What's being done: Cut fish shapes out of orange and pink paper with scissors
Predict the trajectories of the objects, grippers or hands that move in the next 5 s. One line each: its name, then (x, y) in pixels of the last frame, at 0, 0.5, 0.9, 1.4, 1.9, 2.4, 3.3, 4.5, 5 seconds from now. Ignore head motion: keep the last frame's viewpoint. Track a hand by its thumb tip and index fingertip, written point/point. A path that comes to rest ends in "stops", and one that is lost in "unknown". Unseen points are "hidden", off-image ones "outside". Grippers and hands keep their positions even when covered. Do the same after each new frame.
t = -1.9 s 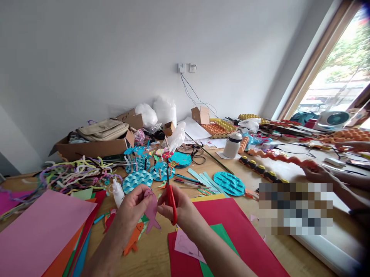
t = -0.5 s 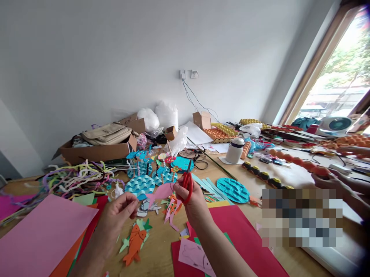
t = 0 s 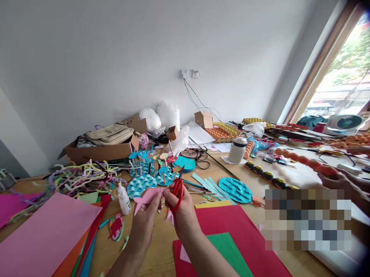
red-handled scissors: (179, 189) (176, 191) (171, 214) (169, 221) (169, 220) (169, 220) (172, 223) (184, 191) (177, 199)
pink paper fish cutout: (149, 197) (144, 202) (134, 202) (136, 202) (136, 203) (136, 203) (140, 203) (153, 202) hidden
right hand: (165, 190)/(171, 188) (162, 193)/(169, 190) (163, 208)/(166, 219) (160, 215)/(168, 228) (160, 214)/(165, 227) (161, 215)/(167, 226) (164, 217)/(175, 230) (170, 196)/(176, 193) (172, 207)/(174, 204)

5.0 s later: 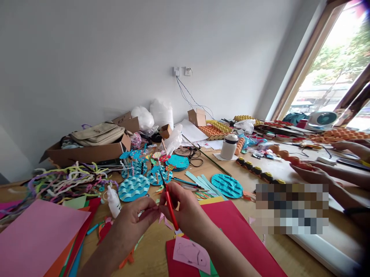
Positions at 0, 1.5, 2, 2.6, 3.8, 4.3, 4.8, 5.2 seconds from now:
red-handled scissors: (168, 199) (172, 226) (173, 225) (173, 226) (180, 222) (166, 199) (174, 193) (170, 195)
pink paper fish cutout: hidden (149, 226) (152, 227) (152, 226) (142, 230) (144, 234) (140, 202) (132, 208)
left hand: (162, 211)/(161, 218) (157, 202)/(157, 214) (162, 202)/(159, 212) (162, 202)/(162, 211) (160, 207)/(154, 216) (159, 212)/(152, 208) unknown
right hand: (163, 208)/(164, 205) (164, 228)/(174, 236) (164, 225)/(175, 236) (164, 225)/(174, 236) (169, 220)/(183, 229) (154, 214)/(164, 203) (157, 197)/(165, 194) (154, 202)/(162, 197)

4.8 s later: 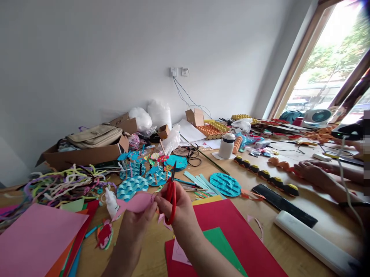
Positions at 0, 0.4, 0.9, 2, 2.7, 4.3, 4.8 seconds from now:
red-handled scissors: (171, 193) (168, 195) (162, 228) (159, 228) (165, 190) (167, 196) (170, 232)
pink paper fish cutout: (138, 203) (130, 210) (119, 208) (122, 206) (151, 211) (144, 226) (144, 235)
right hand: (154, 198)/(163, 194) (151, 202)/(159, 197) (152, 226)/(159, 237) (149, 221)/(158, 238) (150, 205)/(159, 194) (158, 202)/(164, 202) (161, 231)/(172, 240)

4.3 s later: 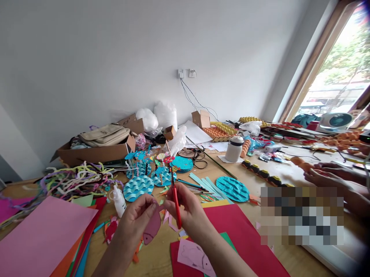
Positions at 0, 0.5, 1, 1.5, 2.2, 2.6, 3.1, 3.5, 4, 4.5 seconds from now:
red-handled scissors: (175, 197) (178, 233) (179, 234) (182, 235) (185, 234) (185, 235) (185, 232) (185, 209) (190, 206) (168, 210)
pink paper fish cutout: (153, 225) (153, 234) (155, 235) (158, 235) (162, 232) (163, 233) (163, 232) (165, 223) (172, 216) (158, 229)
left hand: (162, 201)/(157, 210) (161, 205)/(159, 217) (164, 208)/(162, 220) (168, 210)/(166, 219) (171, 208)/(169, 219) (173, 212)/(171, 219) (174, 213)/(169, 221) (170, 201)/(165, 207) (161, 203)/(159, 205) (154, 220)/(156, 222)
right hand: (166, 202)/(172, 203) (169, 231)/(180, 240) (171, 233)/(181, 243) (174, 234)/(186, 244) (173, 229)/(188, 245) (173, 231)/(189, 246) (174, 230)/(189, 246) (171, 222)/(178, 215) (176, 214)/(181, 207) (165, 226)/(168, 219)

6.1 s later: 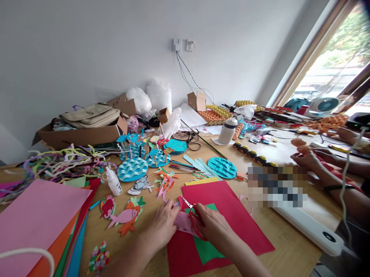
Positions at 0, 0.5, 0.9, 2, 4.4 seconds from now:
red-handled scissors: (193, 215) (200, 205) (176, 190) (176, 199) (185, 179)
small pink paper with fish outline: (184, 222) (184, 209) (155, 192) (153, 210) (110, 172)
left hand: (174, 226)/(184, 214) (171, 203)/(171, 191) (165, 199)/(164, 197) (157, 208)/(157, 213) (132, 171)/(128, 178)
right hand: (200, 220)/(196, 216) (195, 212)/(198, 208) (167, 204)/(171, 196) (171, 203)/(172, 201) (171, 186)/(169, 181)

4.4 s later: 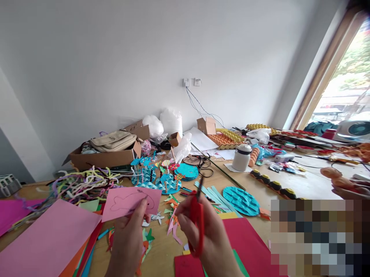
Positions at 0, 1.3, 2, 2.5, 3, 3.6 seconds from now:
red-handled scissors: (197, 214) (178, 212) (168, 238) (169, 240) (172, 240) (175, 241)
small pink paper with fish outline: (131, 203) (133, 212) (131, 213) (135, 214) (137, 214) (140, 215)
left hand: (146, 200)/(141, 208) (153, 201)/(150, 215) (151, 198)/(154, 202) (154, 199)/(154, 201) (155, 200)/(156, 207) (159, 202)/(157, 209)
right hand: (183, 220)/(180, 214) (169, 211)/(171, 219) (159, 230)/(167, 244) (161, 227)/(168, 244) (163, 229)/(173, 246) (166, 229)/(165, 248)

